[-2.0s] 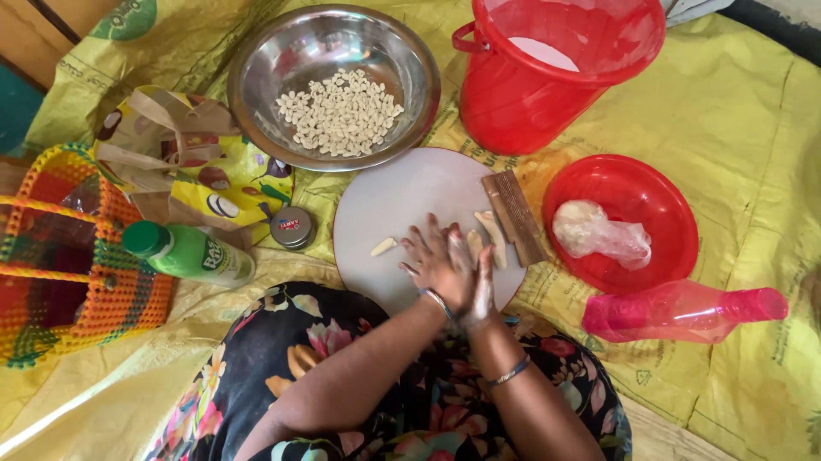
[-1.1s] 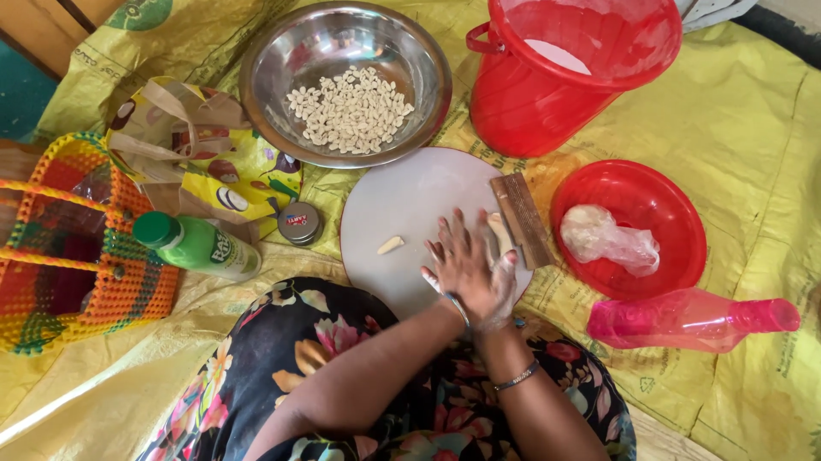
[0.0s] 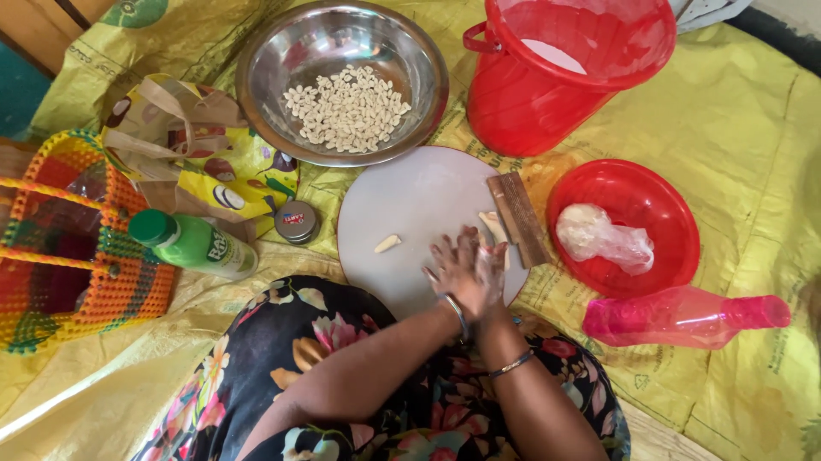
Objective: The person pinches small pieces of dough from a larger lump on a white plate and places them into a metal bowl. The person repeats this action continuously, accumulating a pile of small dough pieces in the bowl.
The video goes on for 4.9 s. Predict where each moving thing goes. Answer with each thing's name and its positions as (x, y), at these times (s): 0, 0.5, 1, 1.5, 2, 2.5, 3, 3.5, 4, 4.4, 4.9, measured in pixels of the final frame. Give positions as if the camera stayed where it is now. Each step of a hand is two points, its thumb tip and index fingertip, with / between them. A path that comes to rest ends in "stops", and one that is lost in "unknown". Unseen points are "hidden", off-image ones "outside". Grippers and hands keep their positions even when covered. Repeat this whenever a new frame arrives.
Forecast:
thin rolled dough rope: hidden (462, 281) (448, 269) (434, 255) (433, 253) (425, 259) (423, 262) (421, 254) (420, 246) (419, 239) hidden
left hand: (495, 266)/(460, 230) (454, 232)/(478, 272) (433, 250)/(439, 250) (423, 249)/(426, 248) (423, 255)/(424, 254) (422, 258)/(414, 261) (426, 260)/(422, 261) (422, 258)/(422, 256) (421, 225)/(420, 239) (439, 247)/(429, 244) (435, 227)/(432, 253)
right hand: (501, 244)/(463, 225) (518, 232)/(508, 213) (446, 247)/(431, 237) (432, 265)/(432, 251) (428, 259)/(430, 249) (422, 266)/(424, 259) (421, 272)/(426, 260) (425, 264)/(427, 259) (444, 248)/(437, 247) (445, 247)/(443, 241) (443, 253)/(445, 245)

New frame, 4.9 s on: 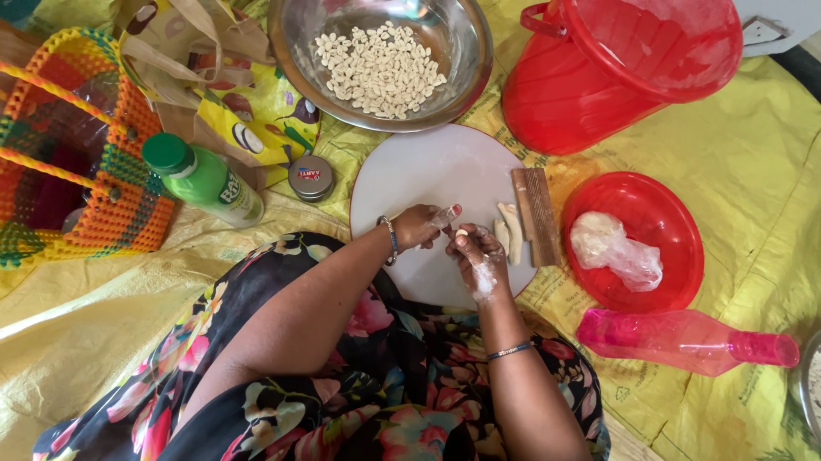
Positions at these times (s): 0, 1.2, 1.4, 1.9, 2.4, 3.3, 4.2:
left hand: (456, 208)/(444, 234) (434, 229)/(431, 222) (433, 228)/(434, 224) (431, 234)/(435, 222) (421, 207)/(420, 206) (450, 227)/(454, 220) (449, 235)/(452, 220)
right hand: (460, 235)/(462, 228) (482, 217)/(477, 229) (458, 231)/(461, 230) (436, 241)/(437, 232) (444, 238)/(444, 237) (465, 226)/(463, 226) (463, 228)/(464, 210)

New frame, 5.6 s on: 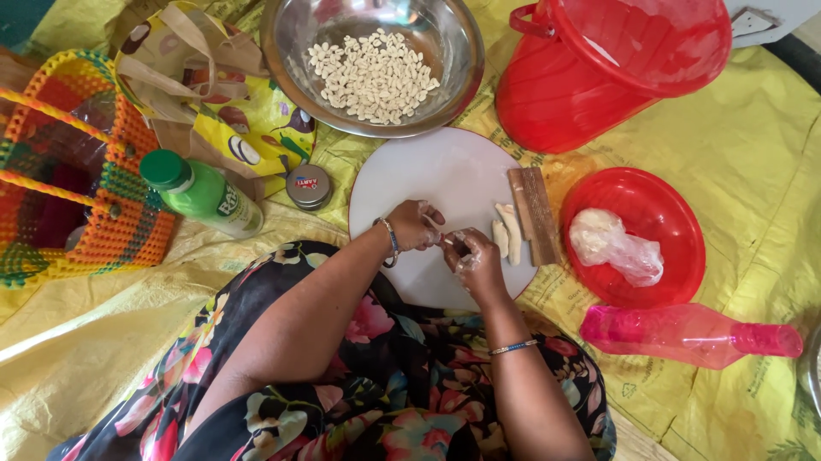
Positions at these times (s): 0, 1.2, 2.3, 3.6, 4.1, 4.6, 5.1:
left hand: (440, 237)/(439, 225) (427, 232)/(435, 227) (421, 228)/(422, 220) (438, 232)/(441, 230) (444, 239)/(440, 240) (429, 221)/(424, 222) (429, 234)/(425, 234)
right hand: (446, 249)/(447, 243) (470, 256)/(479, 240) (474, 227)/(472, 233) (486, 226)/(487, 214) (445, 243)/(447, 236) (486, 227)/(490, 221) (501, 227)/(499, 221)

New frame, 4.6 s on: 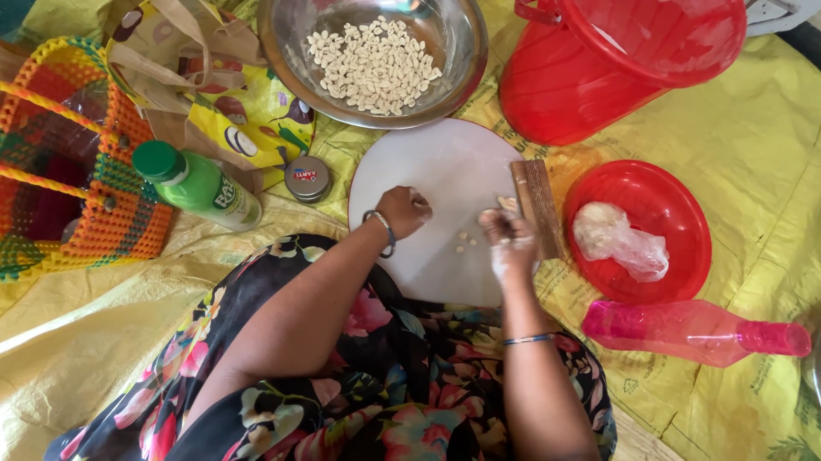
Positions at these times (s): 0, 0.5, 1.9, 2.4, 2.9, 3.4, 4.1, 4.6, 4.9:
left hand: (431, 211)/(426, 211) (430, 224)/(426, 224) (459, 231)/(453, 233) (430, 224)/(424, 228) (429, 225)/(424, 235) (435, 228)/(435, 228) (451, 226)/(450, 230) (444, 229)/(438, 235) (438, 220)/(435, 225)
right hand: (488, 217)/(493, 211) (504, 217)/(502, 210) (460, 229)/(462, 206) (470, 225)/(475, 218) (476, 223)/(471, 215) (485, 230)/(477, 218) (450, 231)/(453, 218) (453, 234)/(453, 224) (462, 231)/(463, 224)

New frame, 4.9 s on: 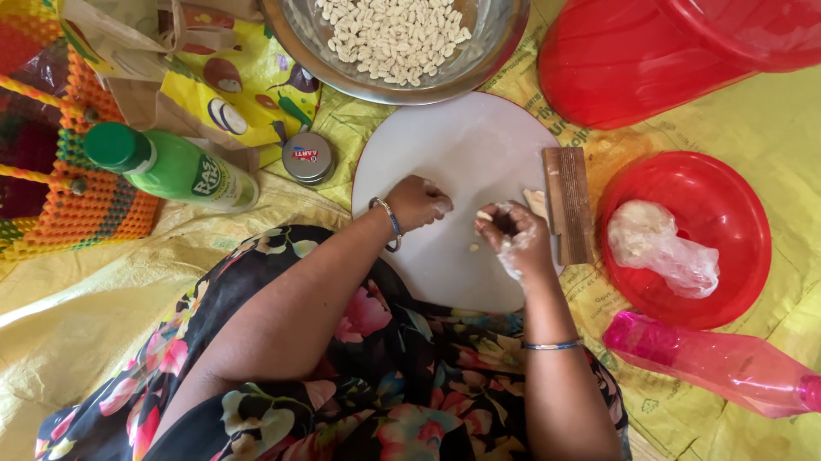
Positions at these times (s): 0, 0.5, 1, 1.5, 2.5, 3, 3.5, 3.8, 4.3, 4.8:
short tapered dough piece: hidden hidden hidden hidden hidden hidden hidden hidden (377, 181) (435, 216)
left hand: (453, 208)/(450, 212) (448, 214)/(449, 215) (454, 220)/(454, 214) (467, 216)/(462, 220) (454, 213)/(449, 216) (449, 205)/(448, 205) (465, 212)/(455, 214) (452, 199)/(446, 200) (415, 215)/(401, 202) (432, 218)/(426, 216)
right hand: (479, 225)/(481, 217) (501, 207)/(500, 191) (488, 233)/(504, 222) (462, 236)/(470, 216) (494, 218)/(505, 203) (494, 217)/(501, 206) (486, 227)/(487, 208) (486, 216)/(489, 209) (440, 238)/(443, 229) (454, 221)/(457, 213)

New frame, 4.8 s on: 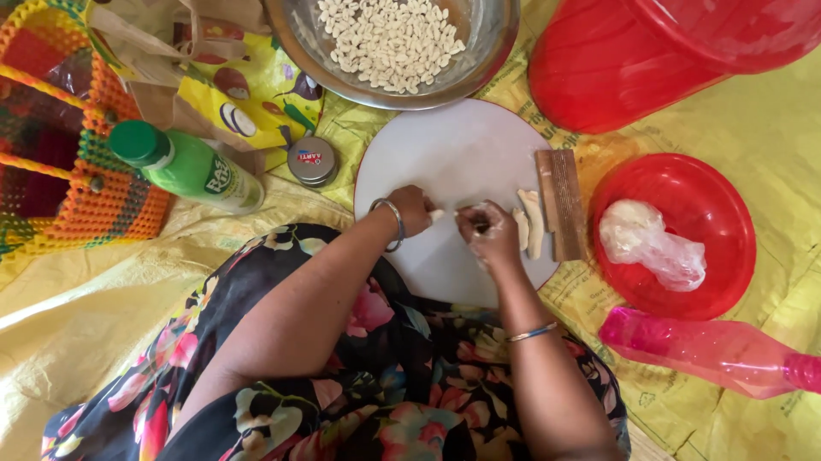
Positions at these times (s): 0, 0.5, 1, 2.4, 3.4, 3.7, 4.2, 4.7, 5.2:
short tapered dough piece: (437, 215) (443, 217) (443, 223) (472, 195) (473, 197) (468, 194) (467, 199) (468, 202) (420, 219)
left hand: (435, 217)/(429, 215) (443, 214)/(445, 223) (446, 223)/(440, 225) (471, 199)/(477, 191) (478, 198)/(483, 197) (470, 192)/(471, 195) (472, 198)/(468, 205) (469, 203)/(463, 210) (440, 189)/(430, 197)
right hand: (457, 218)/(459, 211) (456, 221)/(455, 206) (455, 230)/(455, 224) (480, 203)/(482, 191) (487, 196)/(489, 189) (479, 201)/(490, 177) (475, 208)/(502, 172) (477, 206)/(499, 182) (520, 189)/(525, 183)

